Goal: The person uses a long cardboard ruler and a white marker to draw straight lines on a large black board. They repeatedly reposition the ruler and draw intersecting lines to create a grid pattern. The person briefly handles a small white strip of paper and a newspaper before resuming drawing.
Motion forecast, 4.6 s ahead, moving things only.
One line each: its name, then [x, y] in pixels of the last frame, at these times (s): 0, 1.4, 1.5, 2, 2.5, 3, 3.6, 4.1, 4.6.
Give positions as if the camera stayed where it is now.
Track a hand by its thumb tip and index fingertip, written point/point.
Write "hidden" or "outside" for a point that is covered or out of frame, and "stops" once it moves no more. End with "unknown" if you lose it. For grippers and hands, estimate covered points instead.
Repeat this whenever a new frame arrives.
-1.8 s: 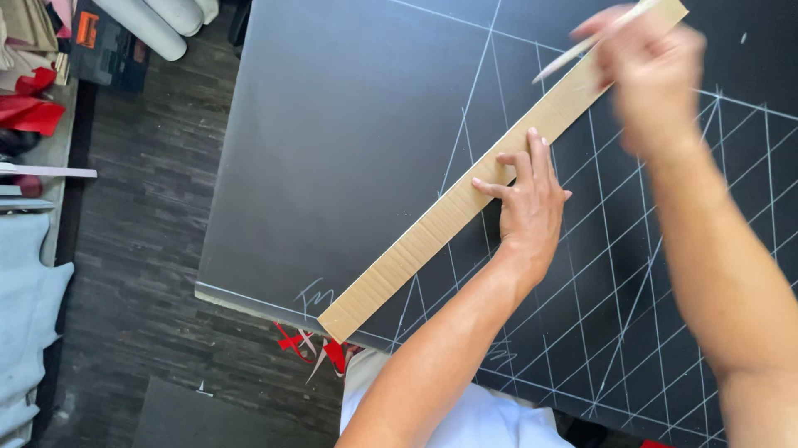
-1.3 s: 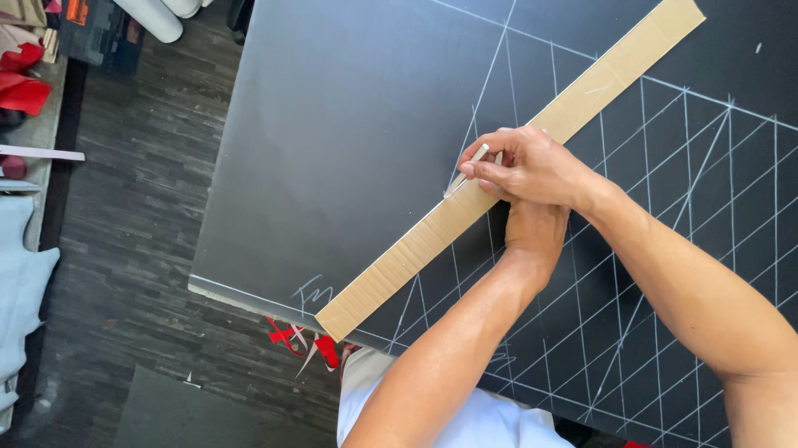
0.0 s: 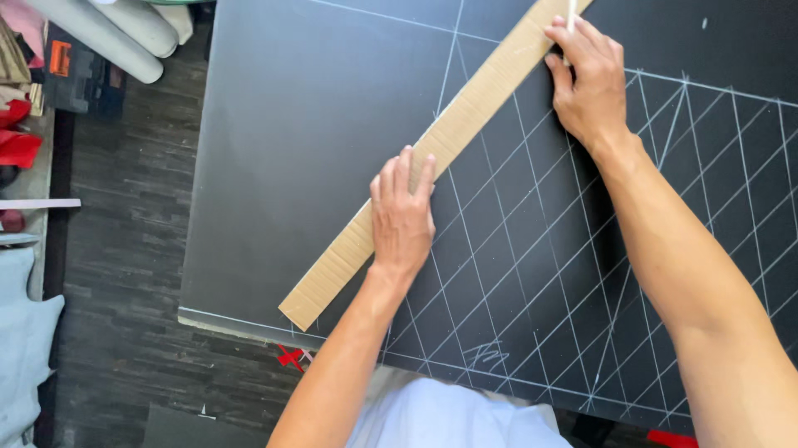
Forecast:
white marker: [571, 20] [566, 47] [567, 47] [567, 49] [563, 49] [517, 17] [430, 76] [441, 61] [511, 1]
left hand: [424, 191]/[429, 154] [430, 183]/[430, 153] [430, 183]/[430, 153] [428, 182]/[429, 153] [469, 162]/[455, 129] [488, 152]/[461, 123] [466, 157]/[461, 113] [467, 159]/[460, 117] [450, 175]/[455, 118]
right hand: [555, 60]/[553, 35] [566, 48]/[555, 28] [566, 48]/[556, 28] [567, 51]/[561, 32] [564, 52]/[554, 31] [517, 17]/[506, 9] [424, 70]/[424, 79] [446, 50]/[446, 56] [520, 5]/[505, 3]

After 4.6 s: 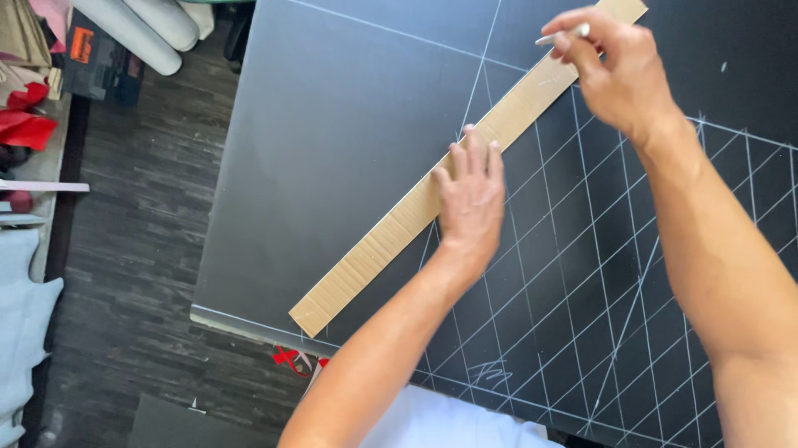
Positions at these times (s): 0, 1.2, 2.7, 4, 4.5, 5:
long cardboard ruler: [474, 158] [442, 239] [430, 224] [437, 256] [437, 257] [428, 254]
white marker: [562, 36] [523, 401] [505, 415] [512, 436] [510, 436] [503, 436]
left hand: [480, 199]/[491, 143] [419, 208]/[421, 161] [422, 235]/[399, 151] [424, 240]/[407, 157] [421, 261]/[406, 157] [420, 266]/[397, 159]
right hand: [572, 40]/[556, 37] [462, 412]/[500, 401] [454, 415]/[484, 407] [458, 429]/[494, 427] [457, 429]/[491, 426] [452, 431]/[487, 425]

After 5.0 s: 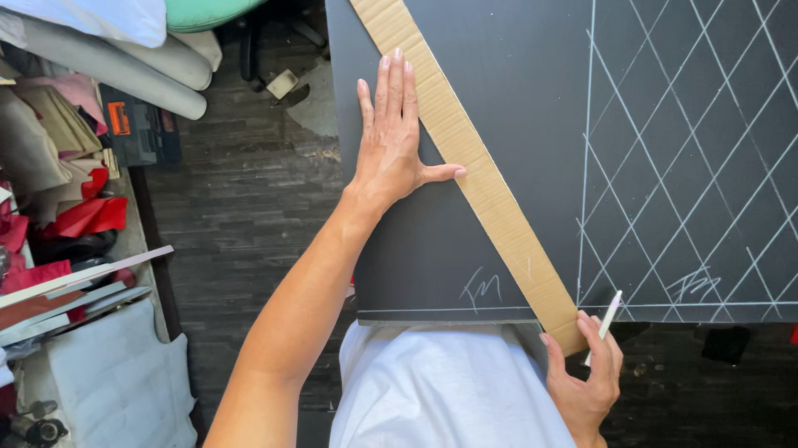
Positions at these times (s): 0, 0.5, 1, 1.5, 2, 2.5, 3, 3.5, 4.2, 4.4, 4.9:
long cardboard ruler: [466, 161] [468, 159] [467, 155] [471, 150] [464, 149] [455, 144] [464, 141] [479, 164] [470, 163] [472, 158] [466, 149]
white marker: [603, 326] [606, 327] [608, 322] [605, 315] [554, 198] [477, 114] [440, 31] [626, 359] [499, 242] [551, 332] [499, 269]
left hand: [462, 179]/[403, 63] [465, 179]/[404, 64] [464, 175]/[413, 64] [493, 206]/[447, 101] [491, 214]/[448, 102] [479, 214]/[450, 118] [487, 221]/[455, 128] [499, 225]/[454, 117] [495, 225]/[453, 120] [498, 226]/[455, 124] [435, 94]/[435, 79]
right hand: [546, 338]/[583, 319] [547, 340]/[585, 319] [550, 336]/[586, 318] [548, 329]/[582, 310] [564, 228]/[567, 197] [495, 128]/[485, 107] [464, 48]/[453, 37] [641, 388]/[637, 354] [497, 273]/[499, 237] [554, 364]/[556, 329] [514, 309]/[514, 272]

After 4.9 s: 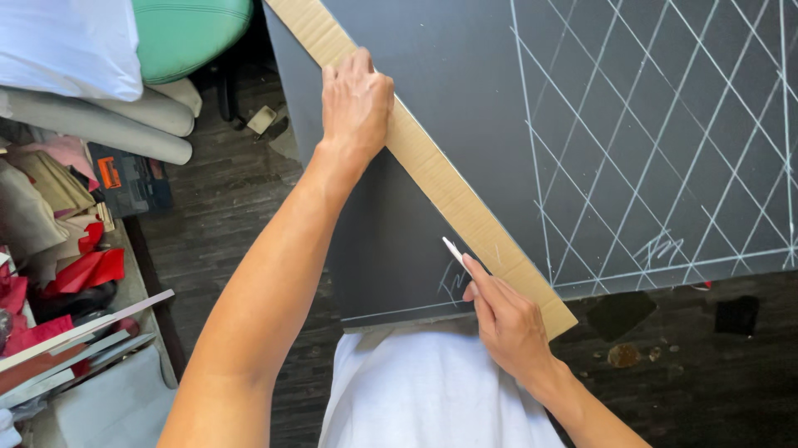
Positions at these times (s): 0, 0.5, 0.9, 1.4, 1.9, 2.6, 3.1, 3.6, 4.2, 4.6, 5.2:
long cardboard ruler: [418, 154] [419, 159] [414, 159] [422, 154] [457, 139] [473, 154] [473, 151] [466, 143] [463, 137] [466, 142] [457, 135]
white marker: [458, 255] [431, 210] [283, 46] [491, 231] [602, 261] [610, 268] [611, 266] [611, 266] [603, 262] [598, 258] [515, 153]
left hand: [382, 109]/[379, 96] [389, 133]/[346, 46] [377, 101]/[350, 62] [400, 132]/[358, 47] [438, 127]/[386, 45] [440, 132]/[392, 44] [439, 129]/[393, 41] [442, 129]/[390, 39] [441, 128]/[388, 40] [476, 143]/[434, 84] [491, 183]/[436, 86]
right hand: [478, 292]/[471, 255] [443, 249]/[438, 210] [295, 88]/[292, 51] [474, 272]/[471, 241] [552, 301]/[581, 263] [561, 303]/[589, 268] [563, 298]/[590, 264] [565, 299]/[590, 264] [559, 296]/[583, 261] [562, 293]/[581, 260] [544, 182]/[526, 149]

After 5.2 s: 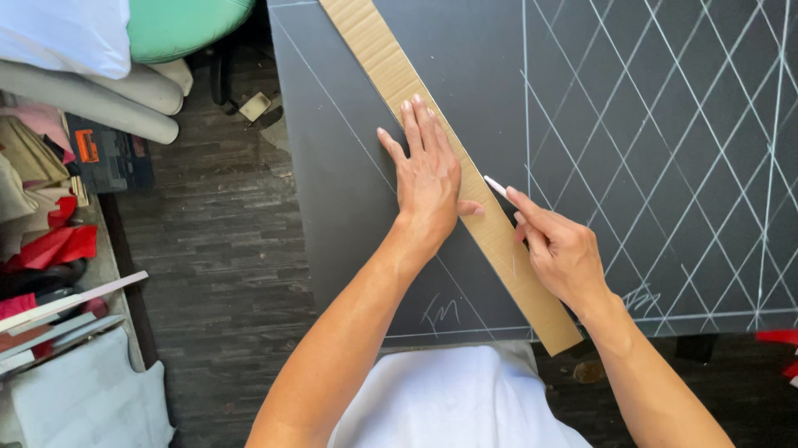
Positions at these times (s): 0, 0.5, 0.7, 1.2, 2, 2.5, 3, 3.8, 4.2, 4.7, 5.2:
long cardboard ruler: [446, 164] [449, 169] [455, 169] [453, 184] [487, 189] [487, 189] [487, 175] [469, 171] [473, 181] [489, 170] [487, 173]
white marker: [501, 190] [397, 17] [430, 68] [576, 297] [603, 307] [604, 305] [579, 235] [415, 31] [602, 299] [625, 321] [621, 321]
left hand: [477, 214]/[429, 115] [478, 220]/[438, 126] [479, 218]/[441, 123] [480, 222]/[431, 125] [481, 201]/[433, 99] [482, 201]/[433, 100] [484, 199]/[435, 95] [475, 207]/[424, 103] [481, 214]/[431, 108] [496, 202]/[438, 104] [496, 202]/[438, 104]
right hand: [527, 222]/[512, 188] [419, 33]/[405, 18] [457, 86]/[440, 73] [562, 341]/[568, 303] [555, 337]/[586, 305] [554, 337]/[585, 306] [584, 270]/[586, 234] [443, 57]/[426, 34] [604, 334]/[594, 294] [570, 346]/[604, 319] [569, 347]/[602, 319]

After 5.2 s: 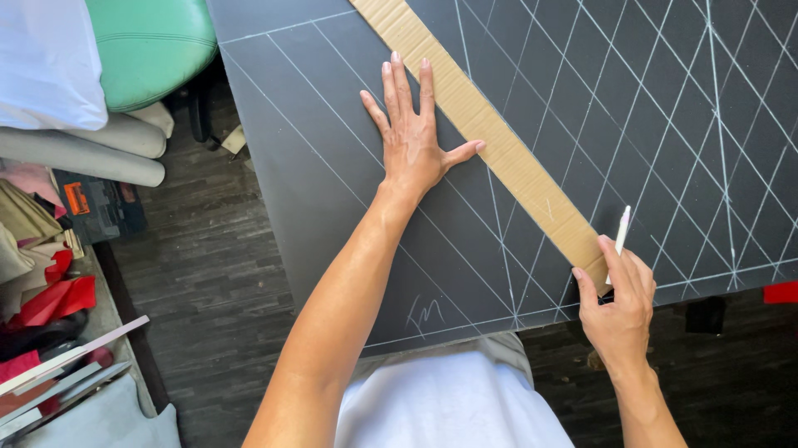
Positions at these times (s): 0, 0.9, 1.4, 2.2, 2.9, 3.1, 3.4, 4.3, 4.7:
long cardboard ruler: [474, 121] [480, 124] [460, 124] [431, 160] [374, 198] [376, 198] [371, 196] [371, 199] [379, 180]
white marker: [620, 236] [527, 105] [421, 31] [572, 245] [512, 294] [514, 297] [511, 299] [506, 303] [476, 295]
left hand: [486, 150]/[420, 63] [484, 147]/[420, 62] [474, 151]/[407, 62] [452, 177]/[378, 115] [396, 226]/[330, 153] [396, 226]/[330, 152] [397, 227]/[328, 152] [393, 228]/[326, 149] [397, 226]/[338, 157]
right hand: [576, 274]/[603, 238] [549, 138]/[542, 104] [448, 46]/[433, 29] [532, 294]/[557, 256] [477, 337]/[502, 301] [477, 337]/[502, 303] [475, 340]/[499, 304] [471, 340]/[494, 306] [475, 331]/[475, 305]

